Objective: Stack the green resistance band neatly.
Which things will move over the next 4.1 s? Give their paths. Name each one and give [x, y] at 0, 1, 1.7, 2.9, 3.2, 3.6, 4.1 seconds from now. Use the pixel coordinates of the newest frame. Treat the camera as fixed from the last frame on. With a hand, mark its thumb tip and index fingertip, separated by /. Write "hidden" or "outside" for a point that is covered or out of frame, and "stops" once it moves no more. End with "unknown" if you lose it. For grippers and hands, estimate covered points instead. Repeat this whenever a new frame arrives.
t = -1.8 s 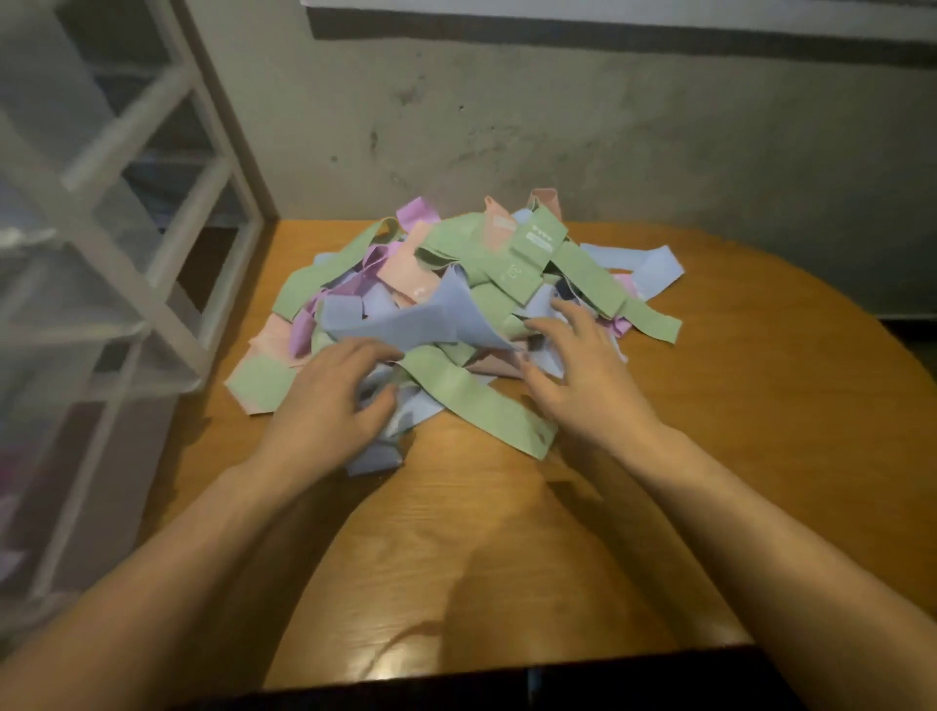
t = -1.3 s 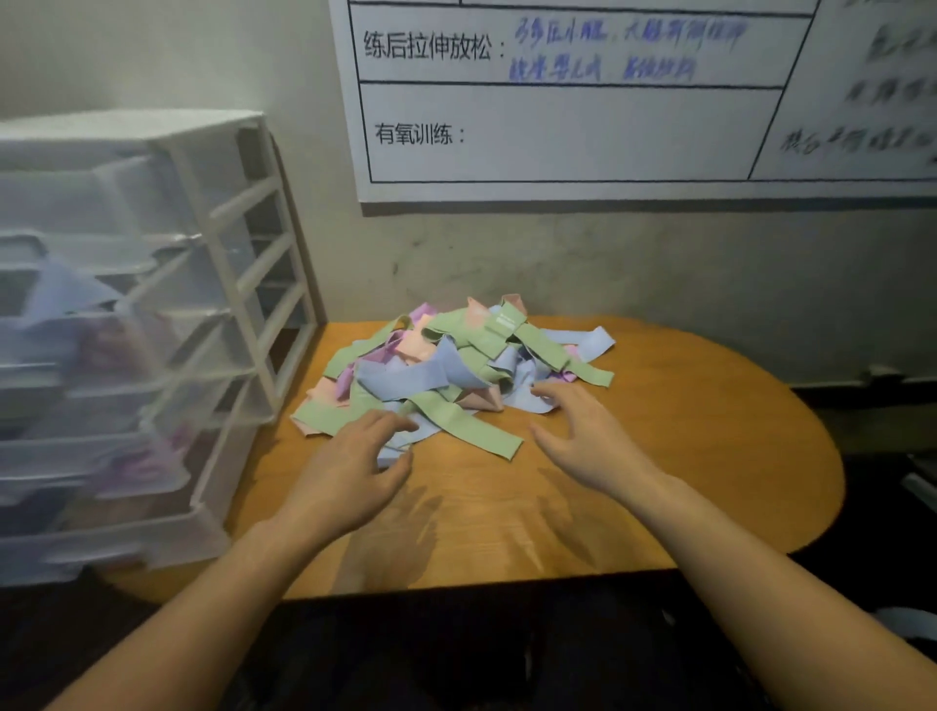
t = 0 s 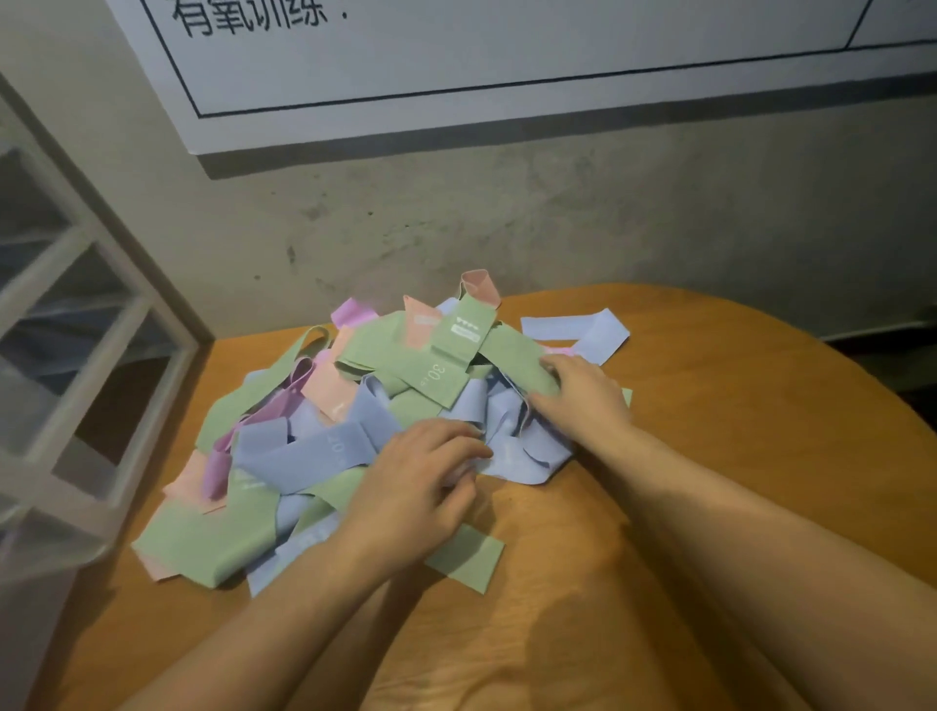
green resistance band: [520, 359] [576, 435] [616, 533] [533, 599] [526, 579] [652, 618] [660, 636]
left hand: [471, 474]/[486, 457] [528, 513]/[522, 427] [520, 583]/[520, 579] [429, 532]/[419, 551] [453, 558]/[448, 543] [632, 639]/[618, 580] [652, 600]/[630, 589]
right hand: [530, 391]/[537, 367] [597, 432]/[579, 442] [653, 423]/[635, 381] [597, 550]/[642, 624] [674, 575]/[626, 563] [613, 508]/[599, 524] [612, 444]/[600, 487]

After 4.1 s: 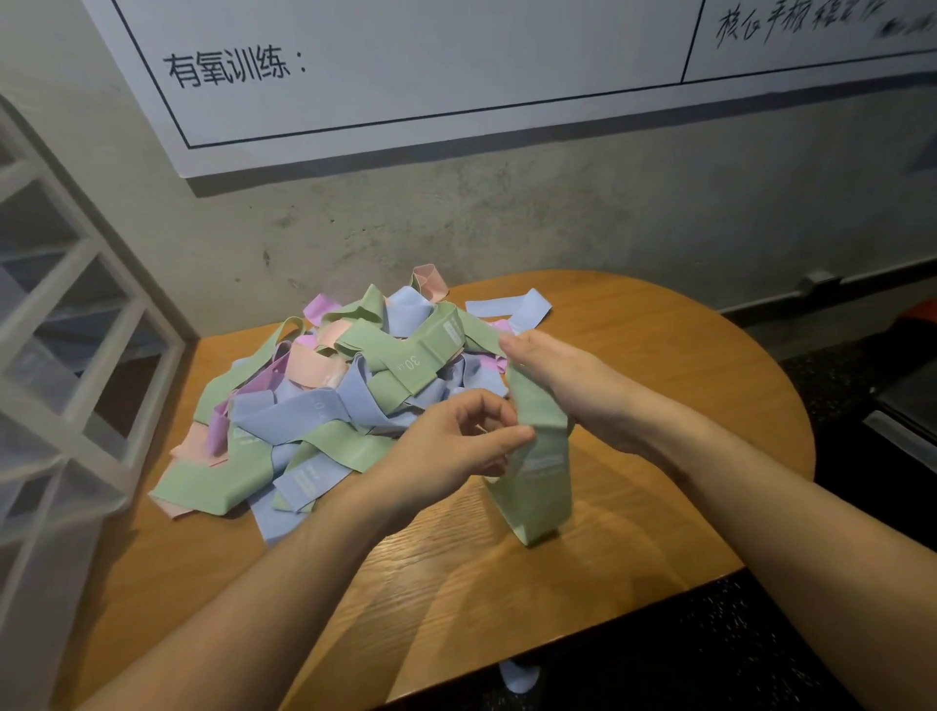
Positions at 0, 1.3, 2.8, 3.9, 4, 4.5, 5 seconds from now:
green resistance band: [537, 454] [561, 426] [606, 410] [616, 449] [613, 450] [605, 454] [603, 444]
left hand: [529, 430]/[518, 429] [529, 340]/[502, 329] [544, 354]/[526, 323] [544, 372]/[549, 359] [545, 371]/[544, 361] [555, 364]/[547, 363] [543, 359]/[542, 357]
right hand: [497, 336]/[492, 363] [544, 371]/[530, 374] [625, 459]/[617, 441] [614, 470]/[616, 431] [611, 454]/[612, 419] [600, 455]/[589, 426] [614, 543]/[597, 502]

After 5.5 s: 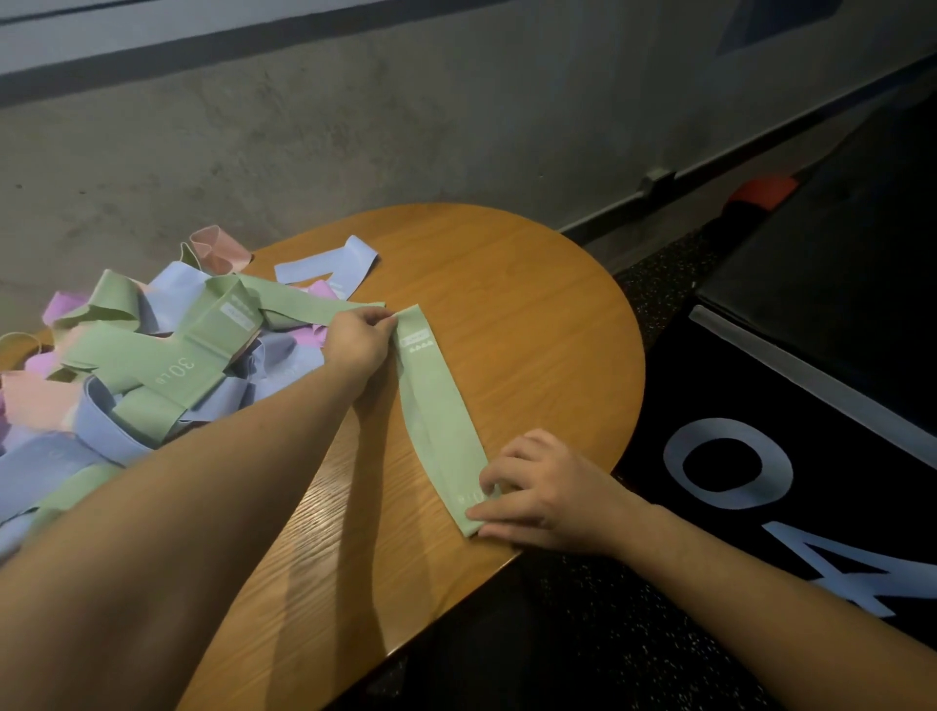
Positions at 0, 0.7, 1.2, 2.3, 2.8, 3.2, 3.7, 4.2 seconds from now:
green resistance band: [442, 421] [450, 412] [441, 405] [450, 438] stops
green resistance band: [195, 356] [195, 356] [195, 356] [181, 357] [149, 422] [122, 473] [87, 461] [197, 433]
blue resistance band: [59, 457] [59, 457] [59, 457] [59, 457] [59, 457] [59, 457] [59, 457] [262, 453]
left hand: [391, 312]/[392, 311] [398, 322]/[392, 298] [344, 343]/[355, 332] [170, 362]/[169, 359] [110, 390]/[103, 379] [68, 417]/[42, 410] [141, 484]/[91, 399] [143, 510]/[137, 479]
right hand: [480, 527]/[470, 510] [488, 520]/[480, 488] [452, 464]/[440, 444] [282, 388]/[263, 379] [195, 375]/[197, 377] [93, 414]/[88, 390] outside [104, 323]/[69, 324]

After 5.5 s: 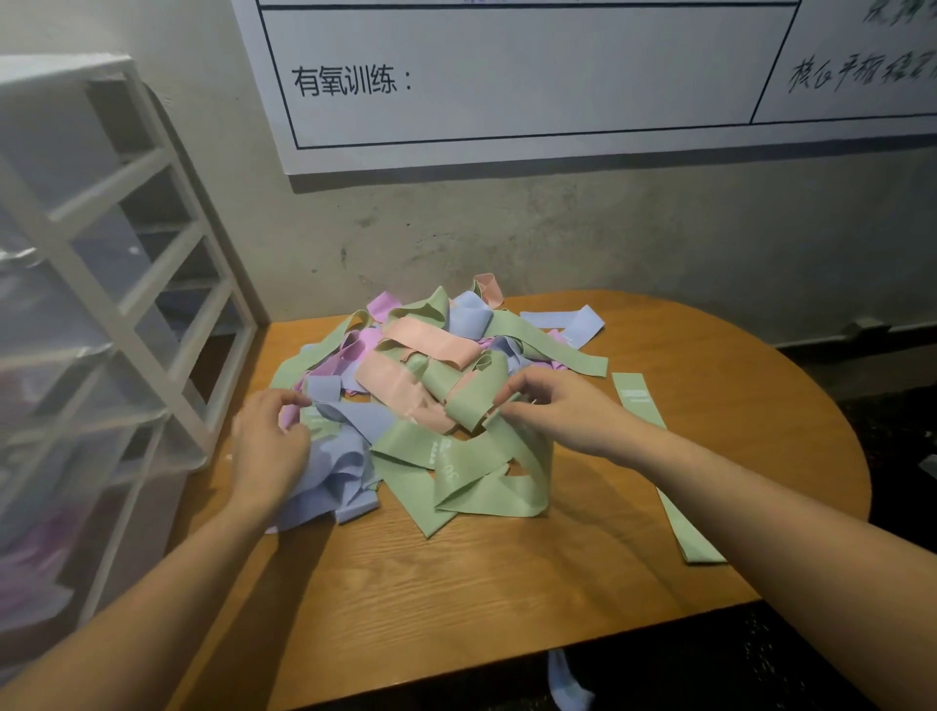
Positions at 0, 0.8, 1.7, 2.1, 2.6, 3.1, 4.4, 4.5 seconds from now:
green resistance band: [505, 469] [573, 437] [656, 413] [657, 399] [668, 442] [658, 467] [672, 466] [662, 453]
blue resistance band: [322, 472] [300, 473] stops
left hand: [296, 423]/[310, 402] [578, 383]/[594, 390] [664, 341]/[684, 333] [637, 322]/[661, 316] [647, 362]/[650, 366] [635, 375]/[634, 374] [628, 411]/[625, 400] [620, 420]/[622, 414]
right hand: [500, 404]/[493, 405] [599, 371]/[587, 345] [682, 349]/[678, 334] [689, 424]/[670, 411] [695, 472]/[694, 433] [686, 492]/[678, 467] [700, 501]/[690, 461] [701, 495]/[692, 457]

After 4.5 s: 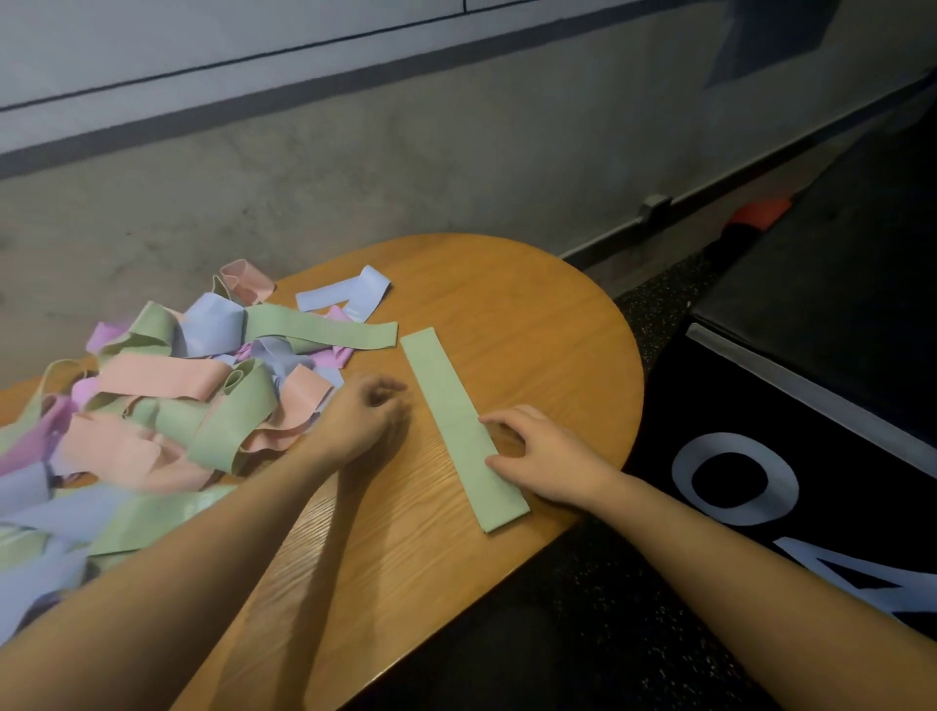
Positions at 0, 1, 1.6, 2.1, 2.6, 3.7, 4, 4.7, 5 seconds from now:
green resistance band: [234, 416] [234, 416] [241, 426] [239, 492] [238, 507] [233, 538] [236, 540] [221, 509] [204, 503]
pink resistance band: [293, 408] [293, 408] [293, 408] [263, 466] [273, 490] [150, 545] [155, 553] outside outside
left hand: [402, 396]/[407, 387] [186, 527]/[195, 505] [195, 528]/[193, 509] [218, 548]/[191, 494] [224, 547]/[230, 523] [36, 522]/[30, 510] [143, 584]/[153, 552] [8, 571]/outside [75, 554]/[86, 518]
right hand: [486, 453]/[477, 412] [245, 474]/[229, 451] [255, 444]/[250, 405] [280, 508]/[248, 472] [305, 519]/[292, 514] [273, 519]/[249, 514] [274, 516]/[279, 526] [221, 520]/[221, 531] [210, 504]/[204, 519]

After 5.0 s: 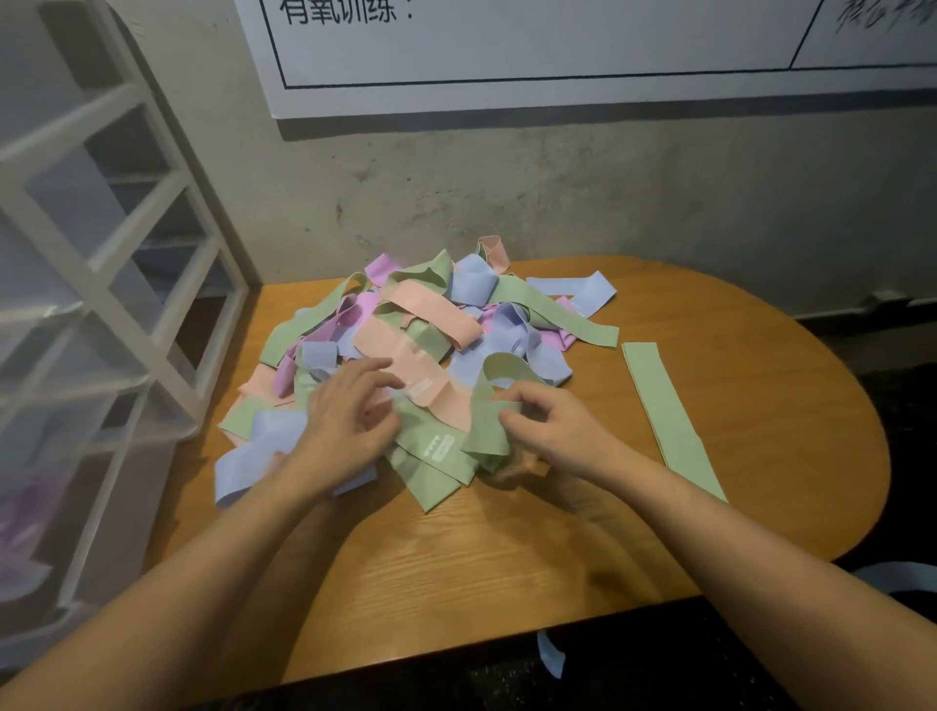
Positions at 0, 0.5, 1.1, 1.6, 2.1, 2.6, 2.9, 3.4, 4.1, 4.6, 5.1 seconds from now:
green resistance band: [493, 413] [536, 416] [550, 416] [562, 419] [585, 431] [618, 425] [623, 413] [631, 357] [701, 416] [686, 436] [689, 439]
pink resistance band: [329, 432] [363, 414] stops
left hand: [399, 413]/[404, 391] [504, 426]/[509, 403] [484, 354]/[497, 354] [522, 332]/[532, 339] [601, 342]/[590, 343] [616, 358]/[597, 336] [633, 351]/[643, 338] [622, 282]/[631, 285] [661, 332]/[653, 324] [656, 349]/[646, 340] [630, 362]/[625, 346]
right hand: [499, 415]/[497, 425] [547, 377]/[539, 394] [586, 392]/[587, 411] [568, 345]/[580, 353] [595, 335]/[570, 327] [637, 312]/[593, 330] [653, 292]/[620, 318] [632, 397]/[626, 395] [710, 443]/[702, 409] [698, 454]/[696, 426] [708, 431]/[714, 391]

